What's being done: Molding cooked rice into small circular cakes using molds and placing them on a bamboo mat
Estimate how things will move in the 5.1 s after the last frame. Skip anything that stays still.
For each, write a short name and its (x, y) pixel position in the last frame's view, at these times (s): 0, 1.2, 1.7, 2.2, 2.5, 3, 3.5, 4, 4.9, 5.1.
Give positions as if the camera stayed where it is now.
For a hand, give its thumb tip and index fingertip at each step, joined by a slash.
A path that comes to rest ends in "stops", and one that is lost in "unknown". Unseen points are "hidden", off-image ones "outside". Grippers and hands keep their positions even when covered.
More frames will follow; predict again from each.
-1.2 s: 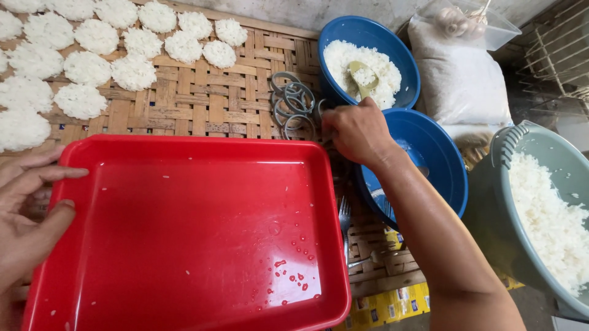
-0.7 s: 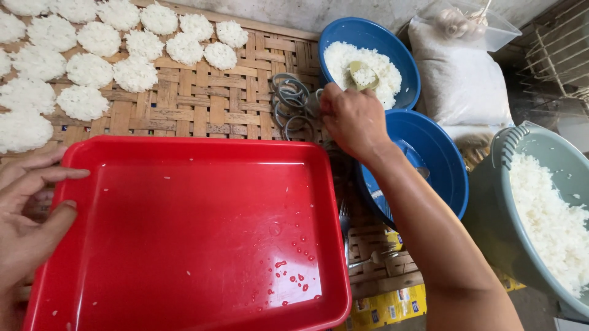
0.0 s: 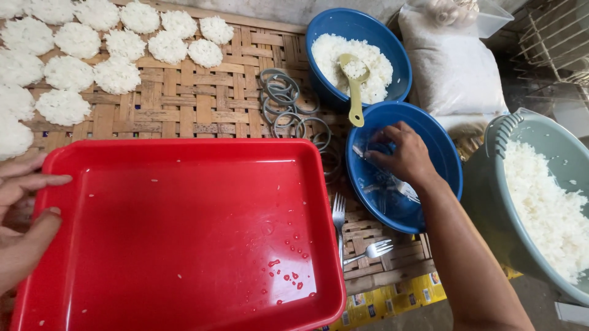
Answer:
gray ring mold: (378, 151) (365, 164) (378, 162) (387, 151) (385, 152) (322, 153) hidden hidden (312, 146) (312, 146)
gray ring mold: (314, 133) (314, 133) (314, 133) (314, 133) (314, 133) (314, 133) (314, 133) (310, 125) (371, 146) (369, 147)
right hand: (372, 157)/(376, 143) (363, 141)/(366, 151) (385, 156)/(378, 142) (402, 146)/(400, 136) (397, 142)/(398, 140) (319, 129)/(323, 129) (330, 131)/(314, 127) (306, 112)/(308, 107) (372, 135)/(386, 131) (353, 155)/(376, 136)

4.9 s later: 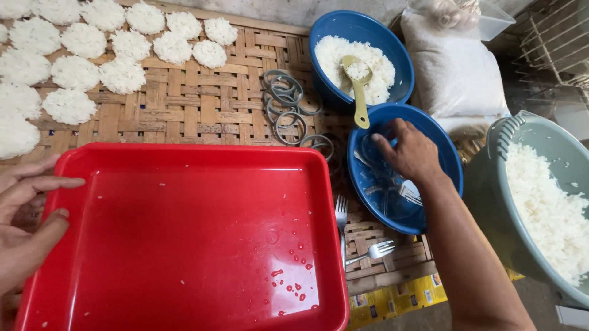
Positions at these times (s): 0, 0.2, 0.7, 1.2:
gray ring mold: (375, 147) (373, 148) (368, 150) (363, 151)
left hand: (61, 217)/(73, 186) (61, 214)/(72, 185) (61, 215)/(74, 188) (66, 214)/(61, 179)
right hand: (377, 136)/(391, 132) (358, 156)/(381, 137) (363, 140)/(377, 143) (363, 142)/(375, 144)

